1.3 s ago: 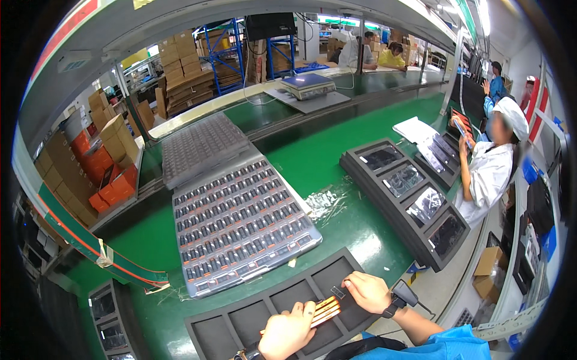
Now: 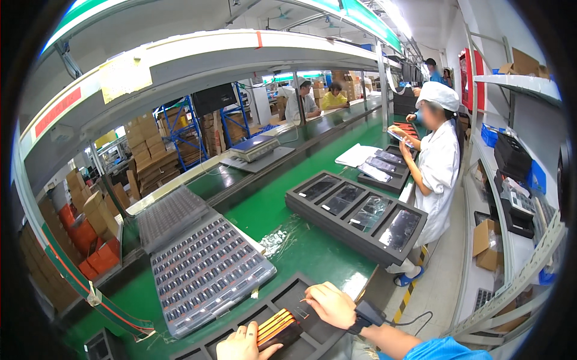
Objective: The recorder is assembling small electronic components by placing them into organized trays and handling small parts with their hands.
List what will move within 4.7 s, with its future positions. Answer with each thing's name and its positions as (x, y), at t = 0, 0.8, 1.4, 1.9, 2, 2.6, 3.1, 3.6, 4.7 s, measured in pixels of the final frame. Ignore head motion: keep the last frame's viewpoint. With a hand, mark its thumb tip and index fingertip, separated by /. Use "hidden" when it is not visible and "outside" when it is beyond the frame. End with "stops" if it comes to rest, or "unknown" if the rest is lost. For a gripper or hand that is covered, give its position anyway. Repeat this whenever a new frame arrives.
right hand: (309, 300)/(310, 296) (308, 313)/(306, 309) (291, 315)/(287, 312) (292, 333)/(289, 319) (294, 333)/(289, 318) (306, 294)/(304, 293) (298, 308)/(306, 303) (290, 317)/(284, 311) (297, 331)/(290, 318)

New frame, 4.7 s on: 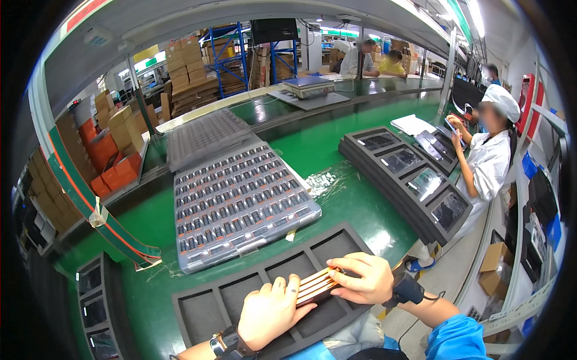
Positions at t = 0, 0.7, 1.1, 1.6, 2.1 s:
right hand: (334, 292)/(333, 275) (351, 270)/(355, 254) (349, 264)/(355, 258) (344, 276)/(347, 269) (337, 290)/(335, 280)

